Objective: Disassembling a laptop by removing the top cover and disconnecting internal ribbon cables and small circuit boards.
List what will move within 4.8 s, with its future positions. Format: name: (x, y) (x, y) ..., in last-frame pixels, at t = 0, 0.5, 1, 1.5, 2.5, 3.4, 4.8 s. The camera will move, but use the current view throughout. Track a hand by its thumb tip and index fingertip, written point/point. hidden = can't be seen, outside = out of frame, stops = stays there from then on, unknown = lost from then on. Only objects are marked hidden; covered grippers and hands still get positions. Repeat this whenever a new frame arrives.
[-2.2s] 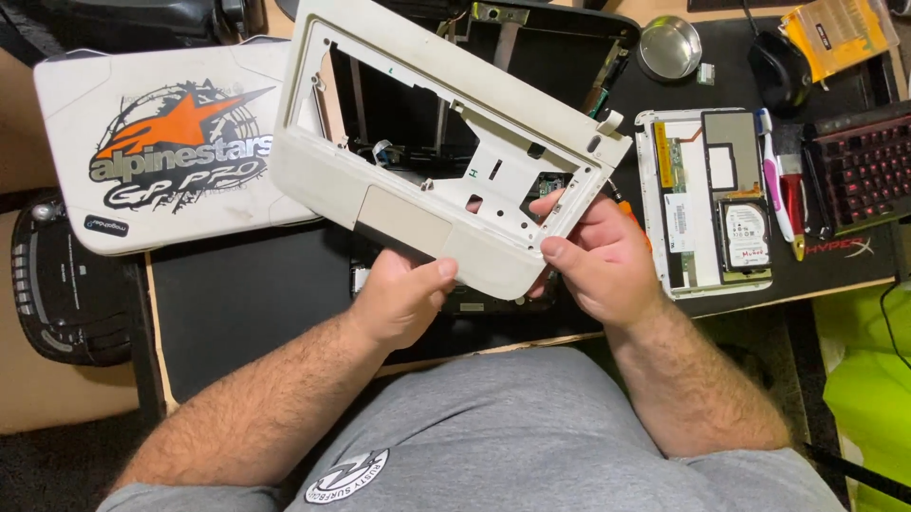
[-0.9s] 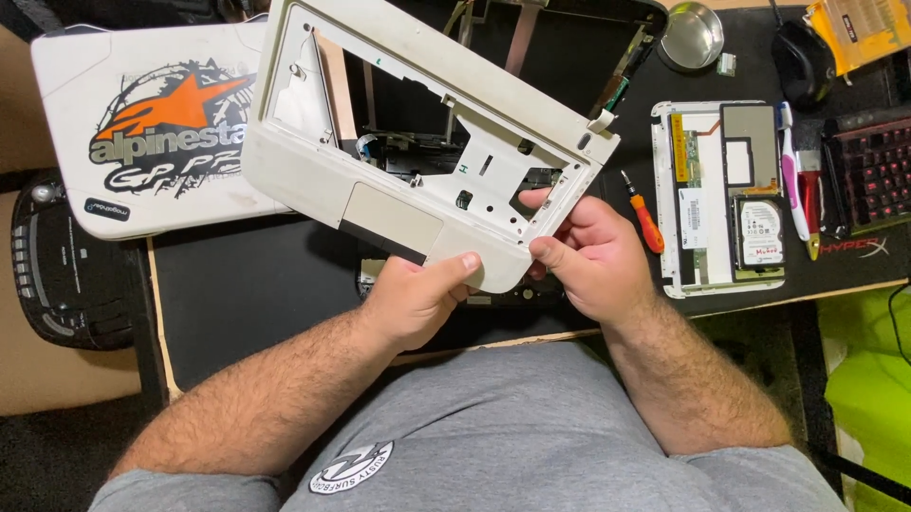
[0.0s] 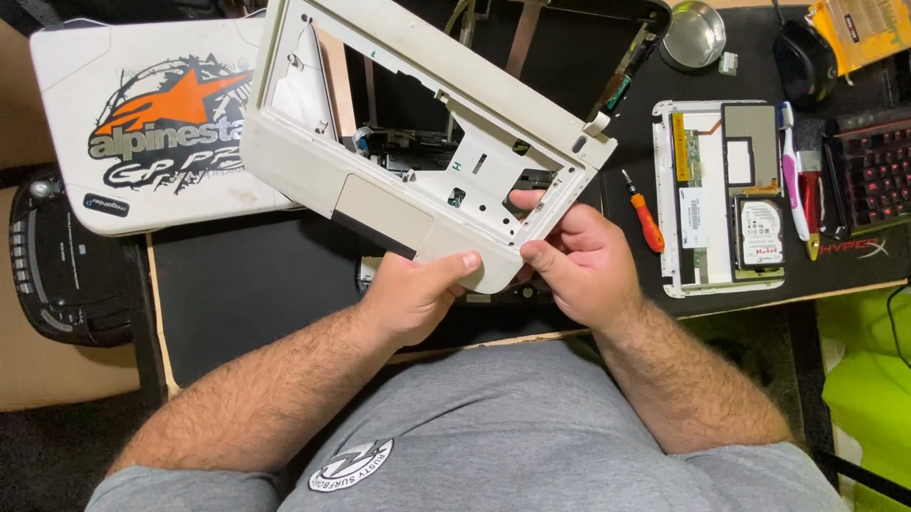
white laptop top cover: (424, 135) (418, 129) (407, 130) (366, 131) (366, 134) stops
red and orange screwdriver: (645, 218) (645, 218) (641, 212) (675, 205) (513, 216) (505, 225) (514, 226)
left hand: (482, 270)/(473, 249) (470, 261)/(465, 240) (476, 259)/(442, 297) (458, 246)/(414, 296) (463, 258)/(458, 245) stops
right hand: (520, 246)/(515, 200) (521, 245)/(514, 202) (640, 246)/(648, 195) (690, 222)/(723, 187) (531, 265)/(554, 249) (526, 272)/(544, 266) (527, 253)/(545, 265)

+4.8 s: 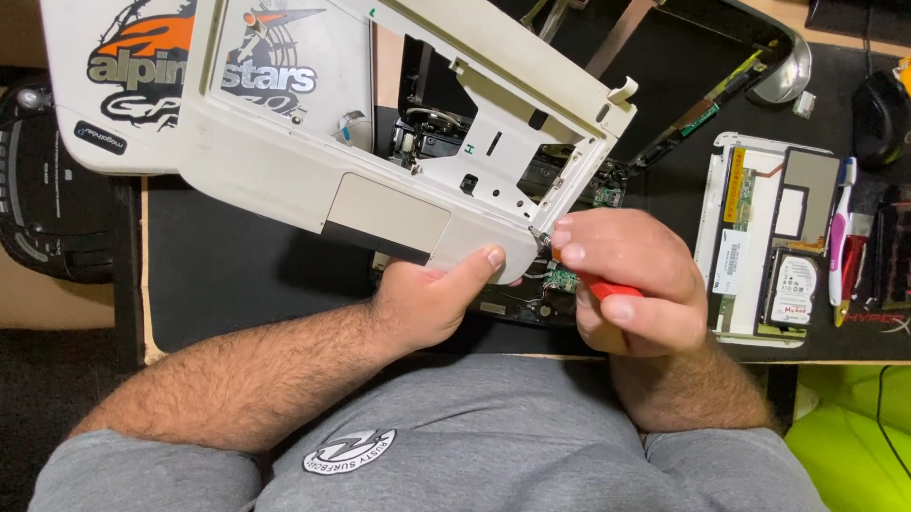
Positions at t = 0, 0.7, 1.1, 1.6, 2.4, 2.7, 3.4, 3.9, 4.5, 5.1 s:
white laptop top cover: (407, 117) (407, 118) (404, 119) (394, 111) (381, 101) (384, 102) (380, 103) (424, 127) (423, 130) (426, 122)
red and orange screwdriver: (588, 277) (589, 283) (516, 308) (535, 331) (625, 324) (595, 282) (668, 280) (698, 266) (670, 260) hidden
left hand: (490, 265)/(489, 249) (496, 258)/(491, 280) (496, 262)/(445, 303) (488, 268)/(490, 280) (486, 276)/(475, 275) (488, 280)/(479, 270) (483, 265)/(463, 269) (478, 283)/(446, 288) (478, 304)/(482, 279) (486, 299)/(482, 279)
right hand: (575, 292)/(600, 315) (570, 287)/(634, 325) (579, 294)/(598, 303) (547, 332)/(528, 311) (611, 373)/(619, 337) (586, 320)/(590, 287) (689, 333)/(686, 283) (688, 288)/(691, 268) (675, 266)/(672, 244) (662, 231)/(670, 220)

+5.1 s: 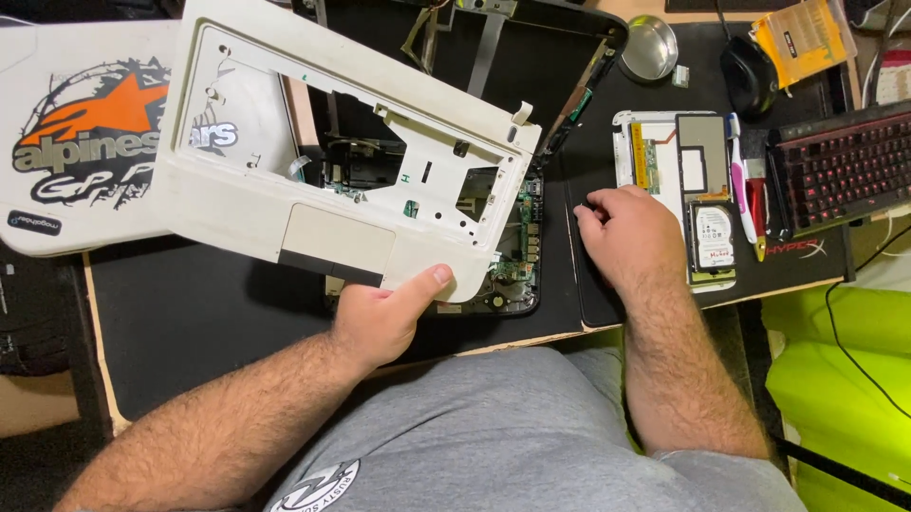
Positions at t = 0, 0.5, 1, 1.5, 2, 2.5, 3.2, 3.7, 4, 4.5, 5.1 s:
white laptop top cover: (349, 154) (348, 150) (352, 153) (348, 151) (355, 153) (350, 153) (355, 152) (399, 163) (425, 171) (530, 223) (521, 409)
left hand: (438, 303)/(432, 286) (429, 304)/(424, 290) (442, 301)/(432, 282) (445, 305)/(434, 284) (445, 296)/(431, 279) (444, 302)/(434, 281) (445, 313)/(442, 297) (465, 297)/(461, 326) (495, 321)/(484, 293) (402, 263)/(391, 233) (388, 397)/(385, 393)
right hand: (583, 209)/(590, 199) (586, 203)/(583, 204) (600, 183)/(594, 167) (599, 182)/(594, 173) (593, 183)/(584, 174) (594, 183)/(591, 174) (591, 129)/(589, 130) (630, 147)/(627, 143) (531, 277)/(521, 254) (628, 280)/(614, 274) (721, 476)/(634, 428)

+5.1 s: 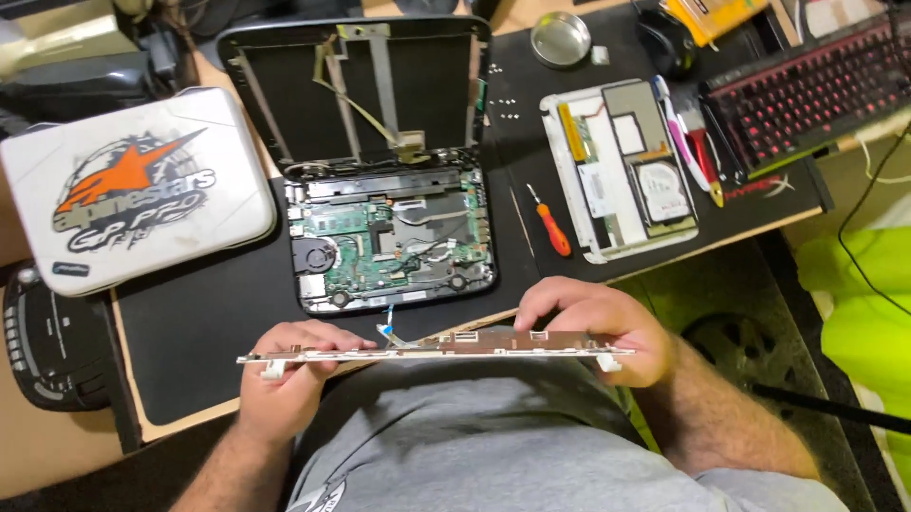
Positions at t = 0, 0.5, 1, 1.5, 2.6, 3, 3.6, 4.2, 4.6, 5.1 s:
white laptop top cover: (438, 348) (494, 391) (498, 382) (668, 145) (633, 153) stops
red and orange screwdriver: (551, 225) (551, 225) (551, 225) (551, 225) (551, 225) (551, 225) (551, 225) (551, 225) (544, 223) (502, 193)
left hand: (333, 358)/(333, 357) (390, 330)/(387, 321) (388, 306)/(366, 271) (297, 296)/(294, 284) (312, 297)/(316, 283) (317, 297)/(316, 285) (320, 292)/(308, 290) (308, 289)/(291, 279) (356, 287)/(352, 275) (384, 260)/(386, 244)
right hand: (598, 368)/(543, 351) (681, 455)/(622, 426) (651, 451)/(594, 427) (656, 269)/(671, 245) (638, 248)/(658, 225) (641, 253)/(661, 228) (633, 239)/(651, 215) (513, 242)/(510, 213) (534, 246)/(533, 205) (505, 219)/(493, 204)

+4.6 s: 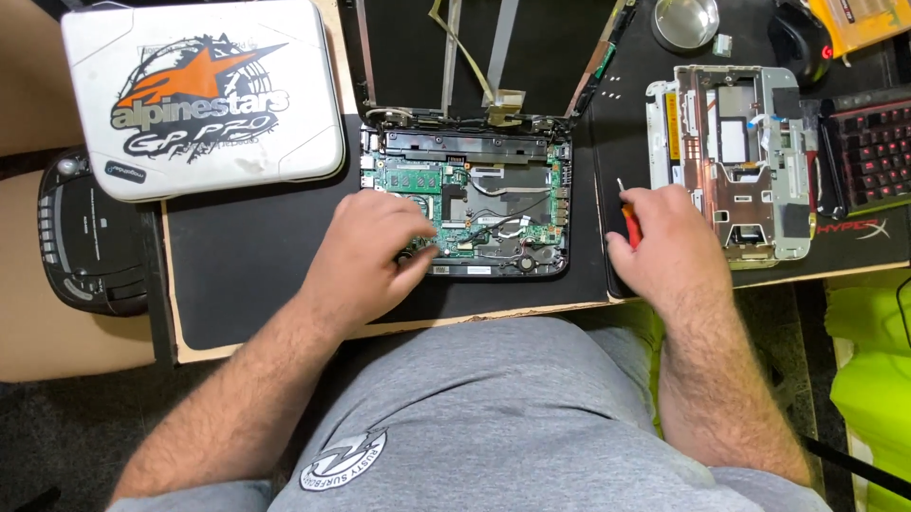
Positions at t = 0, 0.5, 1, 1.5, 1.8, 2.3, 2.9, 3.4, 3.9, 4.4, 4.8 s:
red and orange screwdriver: (631, 220) (608, 178) (536, 228) (507, 226) (511, 229) (507, 232) (593, 204) (610, 200) (583, 207) (588, 208) (589, 200)
left hand: (432, 251)/(433, 238) (458, 226)/(465, 210) (454, 241)/(452, 225) (456, 239)/(462, 219) (456, 237)/(459, 219) (456, 239)/(458, 223) (477, 230)/(462, 221) (476, 226)/(463, 216) (488, 225)/(488, 228) (534, 229)/(523, 230) (533, 232)/(524, 226)
right hand: (613, 242)/(622, 198) (610, 211)/(603, 192) (521, 260)/(529, 250) (500, 249)/(504, 248) (503, 250)/(508, 249) (501, 250)/(503, 250) (595, 219)/(607, 213) (604, 207)/(609, 205) (566, 220)/(580, 220) (556, 218)/(572, 220) (557, 213)/(571, 216)

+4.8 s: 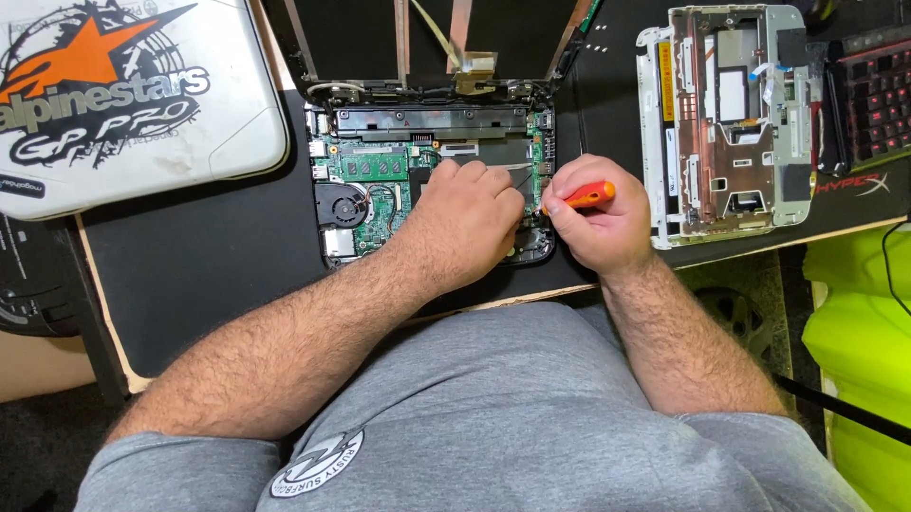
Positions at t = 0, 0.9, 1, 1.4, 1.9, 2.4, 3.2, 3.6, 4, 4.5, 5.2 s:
red and orange screwdriver: (578, 199) (572, 208) (576, 215) (591, 232) (575, 227) (575, 229) (575, 228) (600, 221) (629, 202) (651, 151) (566, 99)
left hand: (514, 218)/(503, 212) (502, 231)/(484, 231) (491, 219)/(488, 218) (496, 207)/(496, 213) (505, 208)/(497, 209) (506, 209)/(496, 209) (505, 210)/(492, 209) (504, 220)/(502, 215) (504, 229)/(503, 229) (513, 243)/(491, 231) (505, 225)/(502, 212)
right hand: (540, 199)/(555, 201) (542, 210)/(551, 207) (545, 215)/(552, 213) (550, 229)/(562, 230) (537, 230)/(543, 221) (537, 234)/(542, 230) (537, 235)/(542, 231) (554, 225)/(565, 221) (634, 185)/(615, 188) (645, 156)/(685, 135) (543, 103)/(572, 56)

